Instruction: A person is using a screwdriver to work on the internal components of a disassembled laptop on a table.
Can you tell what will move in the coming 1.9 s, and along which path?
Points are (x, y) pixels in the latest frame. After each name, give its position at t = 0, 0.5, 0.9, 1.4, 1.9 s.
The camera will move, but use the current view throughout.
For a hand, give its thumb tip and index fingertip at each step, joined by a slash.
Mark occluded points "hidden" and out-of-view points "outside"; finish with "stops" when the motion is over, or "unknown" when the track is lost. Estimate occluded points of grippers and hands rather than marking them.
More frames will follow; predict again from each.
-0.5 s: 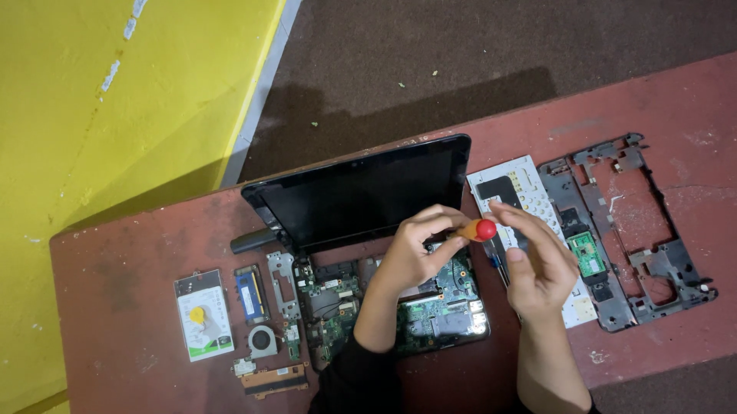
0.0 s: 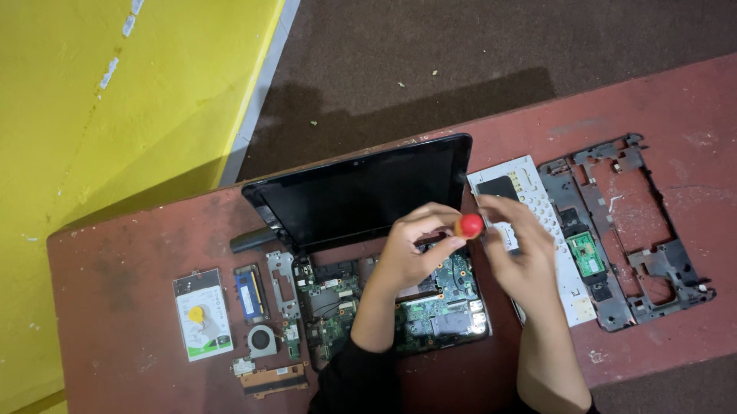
orange screwdriver with red cap: (466, 227) (436, 221) (423, 215) (428, 209) (434, 207)
left hand: (465, 242)/(466, 231) (447, 233)/(449, 219) (437, 229)/(438, 217) (440, 228)/(445, 210) (443, 226)/(447, 210)
right hand: (488, 227)/(481, 198) (462, 253)/(451, 239) (469, 238)/(455, 239) (599, 298)/(579, 285) (578, 312)/(581, 286)

